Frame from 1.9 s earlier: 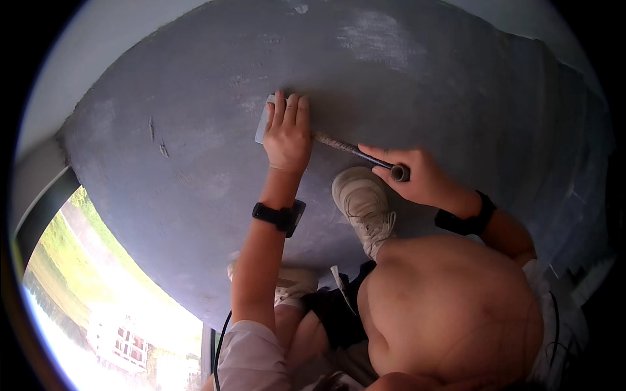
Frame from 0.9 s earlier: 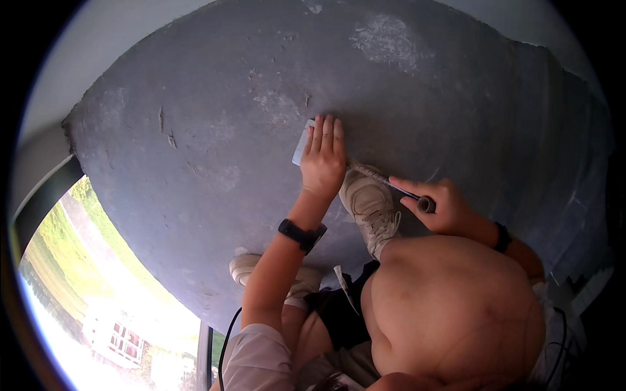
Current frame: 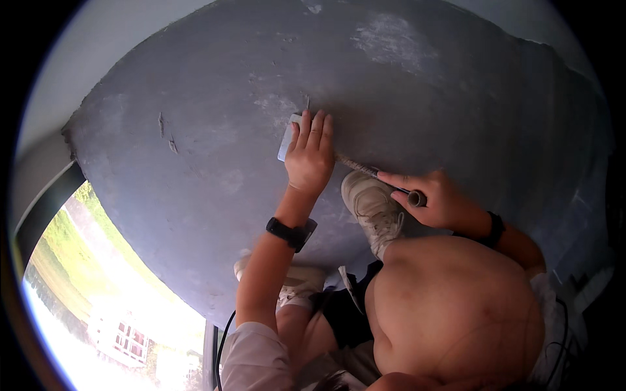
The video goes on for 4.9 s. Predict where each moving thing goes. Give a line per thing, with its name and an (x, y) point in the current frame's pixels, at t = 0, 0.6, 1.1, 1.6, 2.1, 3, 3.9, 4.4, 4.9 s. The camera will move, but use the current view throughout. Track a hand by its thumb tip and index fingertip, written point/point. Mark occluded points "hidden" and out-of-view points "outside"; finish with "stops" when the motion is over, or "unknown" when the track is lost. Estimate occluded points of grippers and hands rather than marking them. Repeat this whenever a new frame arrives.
long-handled metal scraper: (349, 162) (362, 170) (363, 168) (363, 167) (345, 152) (361, 167) (367, 159) (371, 158) (364, 155)
left hand: (319, 137)/(327, 115) (334, 143)/(335, 117) (337, 141)/(336, 116) (338, 140)/(337, 117) (316, 123)/(318, 101) (340, 132)/(344, 113) (341, 130)/(347, 111) (341, 133)/(344, 110) (333, 129)/(336, 106)
right hand: (394, 197)/(378, 174) (405, 206)/(393, 182) (411, 204)/(393, 181) (411, 202)/(394, 179) (392, 184)/(374, 161) (398, 228)/(385, 188) (408, 204)/(399, 171) (418, 190)/(403, 165) (409, 186)/(396, 162)

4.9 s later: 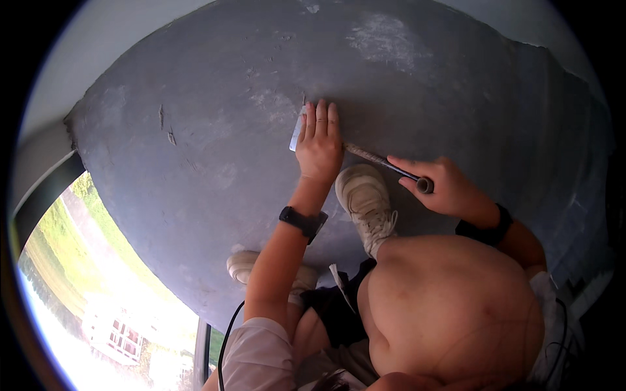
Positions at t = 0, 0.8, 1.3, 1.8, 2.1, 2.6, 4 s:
long-handled metal scraper: (358, 152) (353, 163) (349, 159) (350, 164) (348, 162) (351, 162) (326, 132)
left hand: (329, 126)/(332, 104) (325, 135)/(331, 114) (324, 130)/(328, 109) (324, 138)/(330, 116) (322, 135)/(328, 113) (324, 134)/(330, 114) (301, 103)/(314, 83)
right hand: (402, 183)/(389, 159) (395, 197)/(384, 171) (393, 194)/(380, 167) (392, 200)/(380, 172) (390, 201)/(379, 173) (391, 200)/(379, 172) (375, 173)/(363, 143)

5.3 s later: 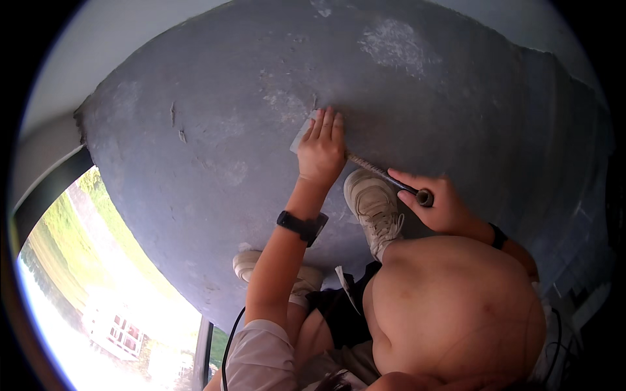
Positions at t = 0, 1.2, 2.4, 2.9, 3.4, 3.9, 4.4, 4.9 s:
long-handled metal scraper: (359, 161) (326, 118) (321, 160) (338, 143) (385, 152) (376, 178) (371, 168) (371, 165)
left hand: (334, 134)/(337, 115) (300, 92)/(310, 73) (144, 194)/(134, 211) (192, 214)/(190, 208) (183, 162)/(212, 137) (187, 163)/(209, 130) (196, 143)/(217, 105) (197, 136)/(217, 108)
right hand: (399, 195)/(390, 172) (373, 160)/(362, 135) (374, 199)/(362, 179) (393, 189)/(384, 168) (419, 207)/(420, 184) (398, 230)/(400, 209) (393, 225)/(398, 202) (392, 218)/(395, 196)

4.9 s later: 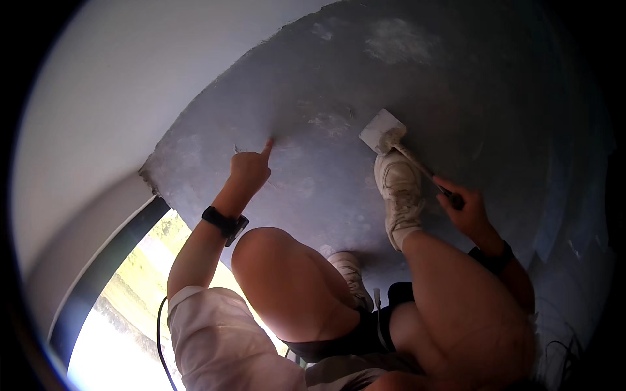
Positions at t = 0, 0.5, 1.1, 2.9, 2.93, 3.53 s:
long-handled metal scraper: (407, 154) (400, 157) (406, 161) (390, 140) (386, 134) (414, 156)
left hand: (258, 167)/(268, 140) (342, 161)/(360, 140) (393, 145)/(403, 129) (376, 115)/(381, 102) (372, 110)/(377, 97) (353, 132)/(358, 110)
right hand: (437, 196)/(434, 176) (432, 201)/(430, 178) (432, 201)/(429, 178) (420, 174)/(416, 156) (417, 168)/(413, 150) (448, 196)/(446, 175)

